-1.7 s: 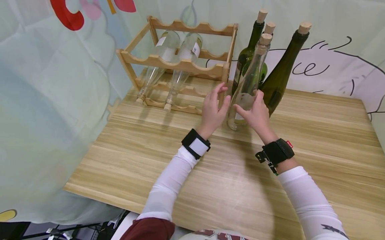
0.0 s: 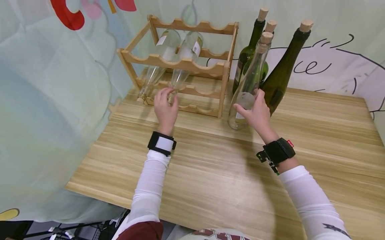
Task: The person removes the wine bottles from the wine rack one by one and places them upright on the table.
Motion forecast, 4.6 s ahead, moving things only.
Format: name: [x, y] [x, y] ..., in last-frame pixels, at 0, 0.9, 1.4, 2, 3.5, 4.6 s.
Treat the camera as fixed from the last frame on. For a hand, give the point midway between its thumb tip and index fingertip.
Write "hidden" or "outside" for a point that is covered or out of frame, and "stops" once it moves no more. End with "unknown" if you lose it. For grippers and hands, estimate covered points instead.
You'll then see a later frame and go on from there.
right hand: [237, 97] [237, 98] [238, 97] [241, 92] [207, 69] unknown

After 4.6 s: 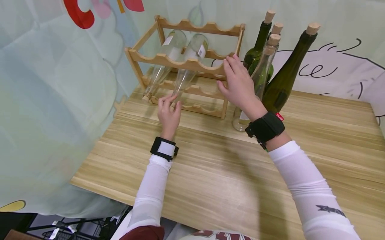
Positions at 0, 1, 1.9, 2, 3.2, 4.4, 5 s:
clear glass bottle with cork: [189, 65] [186, 73] [182, 78] [182, 79] [176, 87] [170, 98] [169, 98]
left hand: [171, 99] [165, 106] [162, 112] [161, 113] [152, 122] [144, 129] [142, 130]

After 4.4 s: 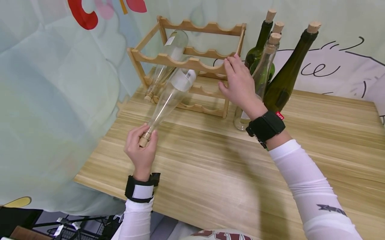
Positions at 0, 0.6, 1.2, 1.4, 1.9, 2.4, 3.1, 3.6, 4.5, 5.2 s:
clear glass bottle with cork: [171, 97] [170, 98] [169, 99] [169, 99] [168, 102] [170, 106] [172, 111] [176, 114] [183, 128] [193, 130]
left hand: [146, 127] [144, 129] [140, 130] [139, 131] [141, 134] [151, 141] [163, 147] [160, 132] [171, 122] [184, 129]

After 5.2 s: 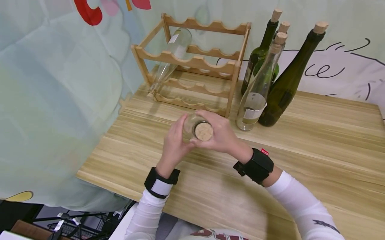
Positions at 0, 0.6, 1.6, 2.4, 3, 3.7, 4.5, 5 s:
clear glass bottle with cork: [196, 129] [213, 118] [239, 117] [255, 117] [264, 113] [275, 110] [282, 104] [283, 103]
left hand: [186, 127] [203, 132] [228, 133] [240, 132] [248, 128] [256, 124] [261, 120] [262, 118]
right hand: [186, 126] [199, 125] [224, 122] [239, 121] [248, 117] [257, 113] [263, 107] [266, 105]

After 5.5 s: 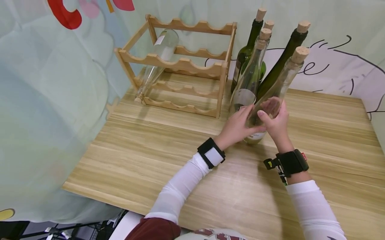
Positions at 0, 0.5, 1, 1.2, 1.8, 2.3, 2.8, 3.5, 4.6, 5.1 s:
left hand: [250, 116] [218, 107] [193, 101] [183, 100] [168, 99] [159, 97] [150, 97] [136, 87] stops

